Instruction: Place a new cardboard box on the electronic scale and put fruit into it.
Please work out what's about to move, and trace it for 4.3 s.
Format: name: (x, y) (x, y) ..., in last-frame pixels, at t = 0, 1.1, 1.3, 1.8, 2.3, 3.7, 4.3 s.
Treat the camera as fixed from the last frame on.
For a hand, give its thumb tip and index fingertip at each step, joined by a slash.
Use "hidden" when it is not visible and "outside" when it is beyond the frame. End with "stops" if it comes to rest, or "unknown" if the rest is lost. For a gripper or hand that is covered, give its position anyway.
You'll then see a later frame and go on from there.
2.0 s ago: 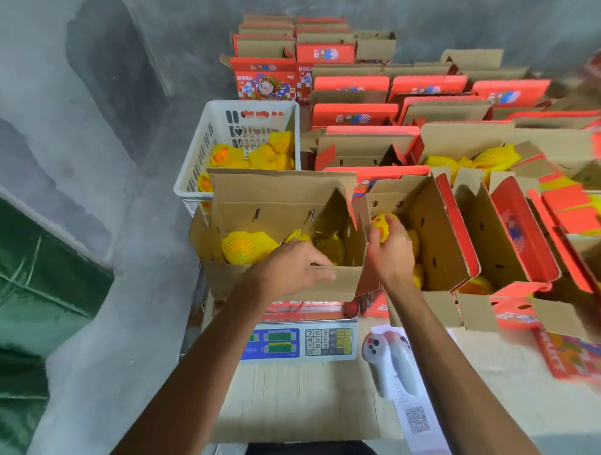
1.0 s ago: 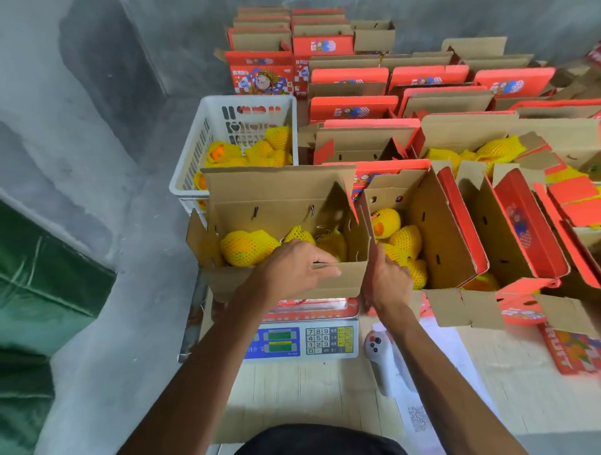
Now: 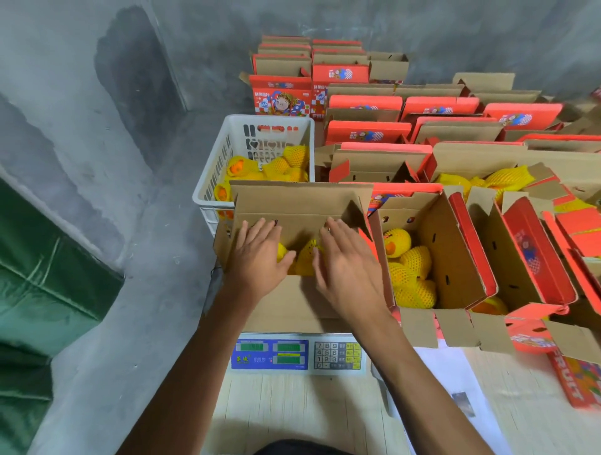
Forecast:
mango in yellow foam net: hidden hidden hidden hidden hidden (246, 188) (228, 148)
mango in yellow foam net: hidden hidden hidden hidden hidden (270, 199) (265, 144)
left hand: (292, 247)/(277, 221) (226, 242)/(239, 255) (212, 247)/(227, 264) (206, 244)/(213, 230) (213, 214)/(220, 202) (255, 198)/(250, 177) (244, 156)/(230, 131)
right hand: (318, 252)/(327, 229) (381, 249)/(368, 238) (367, 249)/(370, 235) (318, 251)/(319, 231) (304, 221)/(303, 203) (255, 201)/(274, 195) (250, 137)/(264, 144)

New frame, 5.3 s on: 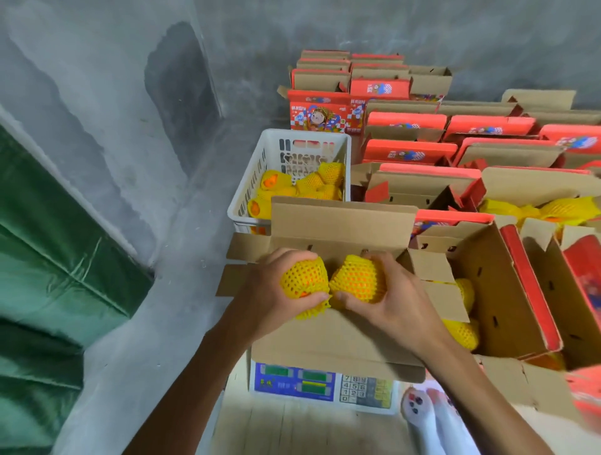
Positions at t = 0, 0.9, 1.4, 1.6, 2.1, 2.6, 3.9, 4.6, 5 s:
mango in yellow foam net: (305, 283) (311, 279) (296, 294) stops
mango in yellow foam net: (358, 279) (345, 287) (341, 277) (340, 275) (356, 257) (338, 263) (359, 266) (349, 283) (347, 284)
left hand: (327, 297)/(316, 256) (319, 298)/(312, 293) (328, 275)/(328, 279) (318, 272)/(321, 278) (333, 272)/(343, 242) (346, 268)/(337, 244) (340, 270)/(341, 285) (332, 287)/(335, 280) (315, 283)/(324, 280)
right hand: (337, 296)/(360, 257) (338, 277)/(347, 290) (324, 277)/(344, 284) (326, 279)/(347, 281) (345, 272)/(374, 256) (359, 264)/(353, 251) (359, 285)/(376, 253) (348, 282)/(351, 284) (334, 290)/(337, 295)

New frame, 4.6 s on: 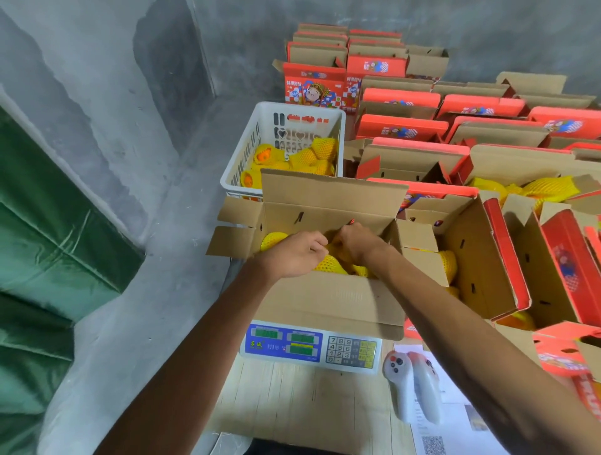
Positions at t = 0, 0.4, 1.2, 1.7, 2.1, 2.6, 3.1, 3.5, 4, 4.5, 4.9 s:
mango in yellow foam net: hidden hidden hidden hidden hidden (263, 177) (266, 180) (261, 144) (266, 170) (289, 226) (294, 238)
mango in yellow foam net: hidden hidden hidden hidden hidden (300, 189) (299, 193) (296, 146) (365, 203) (379, 242) (354, 250)
left hand: (322, 251)/(325, 245) (305, 242)/(315, 240) (222, 240)/(264, 227) (264, 164)/(277, 172) (244, 156)/(250, 156) (262, 186)/(264, 173) (262, 193)/(267, 175) (269, 146)/(265, 128) (279, 176)/(268, 140) (303, 236)/(291, 200) (308, 243)/(294, 214)
right hand: (337, 248)/(340, 251) (323, 248)/(326, 254) (325, 272)/(328, 249) (301, 159)/(298, 167) (320, 155)/(316, 160) (297, 190)/(294, 171) (287, 194)/(302, 179) (280, 135)/(302, 139) (351, 188)/(368, 187) (367, 240)/(392, 229) (355, 246)/(370, 236)

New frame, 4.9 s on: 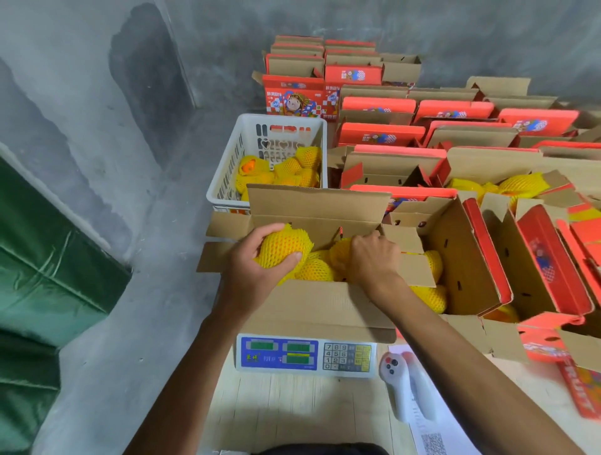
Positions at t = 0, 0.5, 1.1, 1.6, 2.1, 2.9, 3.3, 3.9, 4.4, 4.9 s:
mango in yellow foam net: (284, 250) (278, 250) (287, 254) (321, 242) (321, 242) (290, 244) stops
mango in yellow foam net: (344, 255) (352, 254) (358, 262) stops
left hand: (297, 254)/(282, 226) (293, 257)/(276, 228) (300, 272)/(286, 232) (263, 255)/(257, 234) (253, 257)/(249, 238) (236, 250)/(237, 236) (234, 250)/(236, 234) (232, 177)/(233, 166) (273, 197)/(260, 185) (274, 199)/(261, 187)
right hand: (344, 253)/(358, 242) (338, 236)/(345, 240) (282, 248)/(291, 244) (338, 225)/(344, 252) (330, 235)/(340, 234) (306, 237)/(299, 232) (288, 237)/(284, 230) (261, 156)/(259, 156) (291, 188)/(283, 170) (288, 196)/(275, 177)

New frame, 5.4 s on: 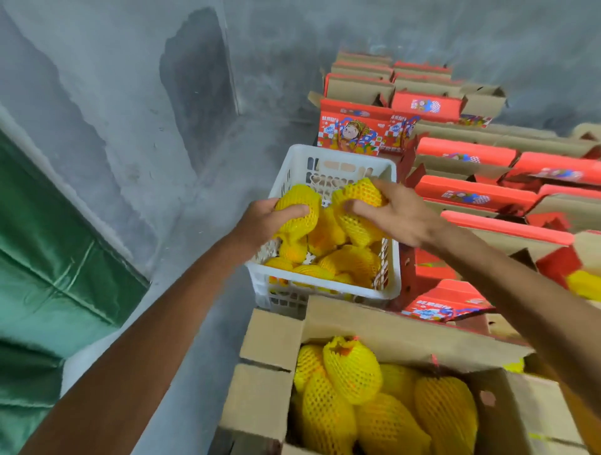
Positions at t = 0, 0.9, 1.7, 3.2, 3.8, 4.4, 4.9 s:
open red cardboard fruit box: (399, 394) (399, 394) (399, 394) (399, 394) (399, 394) (398, 391) (384, 377)
mango in yellow foam net: (299, 211) (378, 430) (407, 433) (308, 231) (316, 253) hidden hidden
mango in yellow foam net: (359, 211) (457, 381) (448, 378) hidden (407, 378) (407, 378) (410, 382)
left hand: (308, 210)/(303, 218) outside/(369, 381) outside/(423, 400) (319, 247)/(304, 219) (326, 237)/(320, 238) (328, 364)/(324, 322) outside
right hand: (348, 202)/(356, 200) outside outside (312, 208)/(329, 244) (331, 215)/(341, 240) (379, 311)/(429, 358) (442, 378)/(440, 354)

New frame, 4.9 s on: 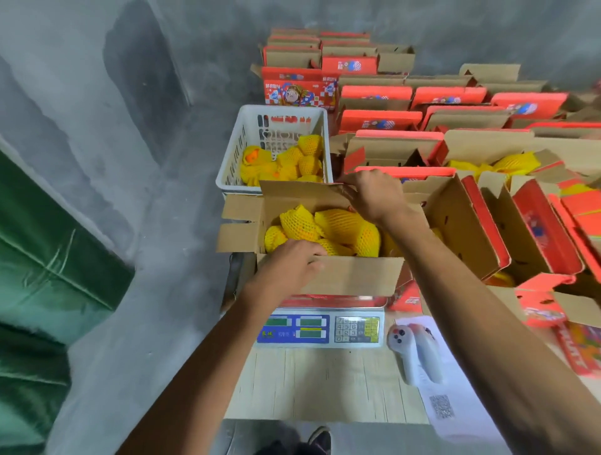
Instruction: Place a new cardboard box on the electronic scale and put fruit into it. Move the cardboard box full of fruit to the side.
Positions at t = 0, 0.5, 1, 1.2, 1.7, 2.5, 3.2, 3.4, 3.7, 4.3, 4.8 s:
open red cardboard fruit box: (329, 242) (388, 274) outside outside outside outside outside outside outside outside outside
mango in yellow foam net: (299, 224) (354, 240) outside outside outside outside outside outside outside outside outside
mango in yellow foam net: (368, 241) (448, 332) outside outside outside outside outside outside outside outside outside
mango in yellow foam net: (338, 226) (403, 264) outside outside outside outside outside outside outside outside outside
left hand: (322, 263)/(324, 261) (358, 305)/(368, 304) outside outside outside outside outside outside outside outside outside
right hand: (336, 185)/(338, 182) (441, 194)/(444, 188) outside outside outside outside outside outside outside outside outside

